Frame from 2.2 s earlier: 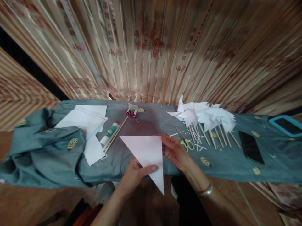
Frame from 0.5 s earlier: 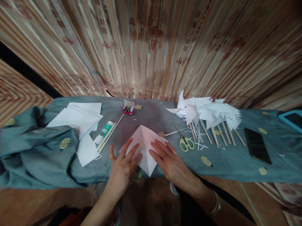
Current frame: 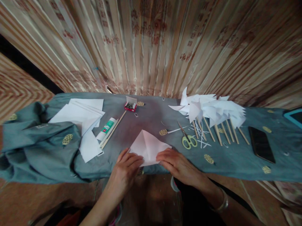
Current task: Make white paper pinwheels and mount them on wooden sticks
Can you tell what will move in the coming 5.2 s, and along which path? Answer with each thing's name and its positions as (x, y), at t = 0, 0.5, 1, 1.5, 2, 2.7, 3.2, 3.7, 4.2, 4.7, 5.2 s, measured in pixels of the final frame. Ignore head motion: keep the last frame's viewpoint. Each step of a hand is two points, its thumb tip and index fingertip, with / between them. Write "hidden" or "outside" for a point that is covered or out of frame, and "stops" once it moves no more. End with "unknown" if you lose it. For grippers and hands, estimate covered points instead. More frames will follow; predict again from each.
white square paper sheet: (147, 148) (143, 146) (142, 144) (141, 142) (141, 139) (142, 138) (143, 139) (145, 140) (145, 141) (145, 144) (143, 145)
left hand: (140, 164)/(146, 163) (137, 158)/(139, 151) (135, 152)/(136, 143) (147, 164)/(152, 151) (150, 163)/(150, 147) (150, 163)/(150, 147) (150, 162)/(150, 148) (150, 162)/(150, 147) (150, 163)/(150, 148) (135, 171)/(138, 153) (115, 187)/(119, 169)
right hand: (160, 162)/(155, 164) (154, 145)/(152, 149) (151, 139)/(149, 142) (151, 138)/(150, 141) (151, 136)/(150, 139) (150, 134)/(150, 138) (154, 145)/(153, 131) (161, 146)/(164, 129) (162, 154)/(151, 149) (160, 157)/(150, 154) (161, 155)/(150, 152)

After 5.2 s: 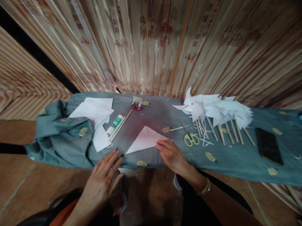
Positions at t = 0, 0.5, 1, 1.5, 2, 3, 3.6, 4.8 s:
white square paper sheet: (147, 139) (146, 139) (142, 130) (143, 139) (148, 137) (133, 124) (132, 116) (140, 115)
green-handled scissors: (188, 135) (188, 135) (188, 135) (188, 135) (188, 135) (188, 135) (166, 137) (159, 149)
left hand: (121, 172)/(125, 158) (159, 162)/(162, 164) (124, 136)/(138, 136) (132, 138)/(130, 135) (137, 137)/(135, 134) (123, 125)/(121, 123) (120, 118)/(119, 115) (130, 117)/(129, 116)
right hand: (163, 149)/(152, 146) (156, 137)/(155, 126) (159, 138)/(156, 137) (164, 134)/(163, 125) (148, 137)/(150, 133) (190, 139)/(191, 136) (173, 140)/(167, 137) (162, 157)/(151, 148)

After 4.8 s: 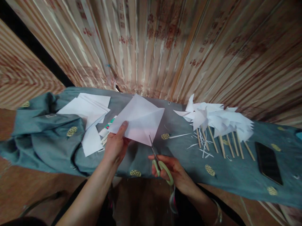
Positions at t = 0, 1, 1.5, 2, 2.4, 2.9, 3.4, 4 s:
white square paper sheet: (139, 119) (141, 120) (141, 120) (141, 119) (141, 119) (144, 122) (146, 123) (147, 126)
left hand: (128, 121)/(126, 119) (131, 122)/(129, 121) (130, 122)/(128, 120) (130, 122)/(128, 119) (131, 123)/(128, 120) (136, 125)/(133, 121) (137, 126)/(134, 123) (139, 128)/(136, 125)
right hand: (161, 173)/(147, 158) (161, 172)/(149, 159) (156, 171)/(149, 159) (155, 170)/(149, 159) (155, 168)/(150, 159) (157, 166)/(151, 157) (156, 166)/(151, 158) (154, 166)/(152, 161)

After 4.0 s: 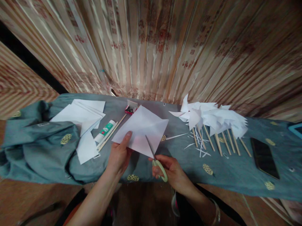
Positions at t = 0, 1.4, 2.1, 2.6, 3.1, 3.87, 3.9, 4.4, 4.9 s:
white square paper sheet: (142, 129) (145, 132) (132, 129) (151, 160) (153, 132) (129, 125) (127, 124) (130, 123) (131, 125)
green-handled scissors: (155, 159) (156, 159) (168, 181) (177, 150) (170, 137) (155, 148) (154, 151) (146, 167) (146, 164)
left hand: (134, 131)/(131, 129) (136, 133)/(134, 131) (122, 130)/(120, 127) (145, 151)/(143, 150) (154, 154)/(152, 138) (136, 136)/(133, 130) (135, 135)/(131, 129) (137, 134)/(134, 128) (138, 136)/(136, 131)
right hand: (151, 170)/(149, 165) (151, 168)/(152, 169) (172, 198)/(163, 189) (168, 164)/(169, 149) (160, 141)/(164, 134) (145, 158)/(147, 147) (145, 161)/(147, 150) (141, 178)/(138, 173) (139, 175)/(139, 171)

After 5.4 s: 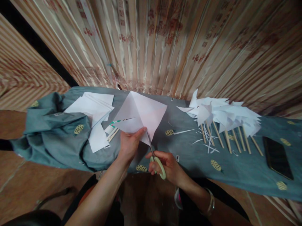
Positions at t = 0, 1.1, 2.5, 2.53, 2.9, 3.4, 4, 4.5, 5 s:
white square paper sheet: (140, 116) (139, 116) (145, 120) (146, 120) (147, 120) (150, 121) (150, 122) stops
green-handled scissors: (154, 155) (154, 156) (156, 152) (156, 152) (156, 151) (158, 150) stops
left hand: (147, 127)/(145, 123) (144, 124)/(142, 121) (148, 130)/(146, 126) (149, 130)/(146, 126) (150, 131)/(147, 127) (153, 132)/(151, 129) (154, 133)/(151, 130) stops
right hand: (147, 166)/(147, 160) (146, 166)/(147, 160) (148, 161)/(150, 156) (148, 161)/(151, 156) (148, 160)/(153, 156) (149, 158)/(152, 154) (150, 157)/(151, 150) stops

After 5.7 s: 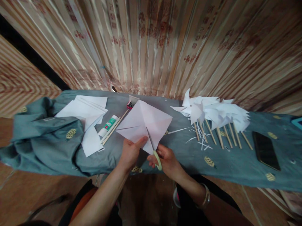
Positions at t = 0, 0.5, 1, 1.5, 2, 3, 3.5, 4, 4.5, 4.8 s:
white square paper sheet: (144, 124) (142, 125) (132, 122) (155, 148) (151, 125) (130, 120) (133, 122) stops
green-handled scissors: (154, 150) (152, 153) (176, 155) (176, 136) (175, 132) (155, 159) (154, 158) stops
left hand: (149, 136)/(146, 132) (146, 134)/(143, 130) (134, 134)/(130, 125) (152, 159)/(150, 151) (132, 132)/(143, 129) (135, 126)/(127, 117) (138, 129)/(130, 120) stops
right hand: (145, 157)/(148, 153) (144, 161)/(147, 153) (176, 160)/(167, 156) (171, 144)/(169, 138) (166, 133)/(167, 131) (151, 168)/(147, 166) (149, 165)/(147, 164) (149, 165)/(147, 164) (149, 166)/(147, 163) (147, 168)/(147, 163)

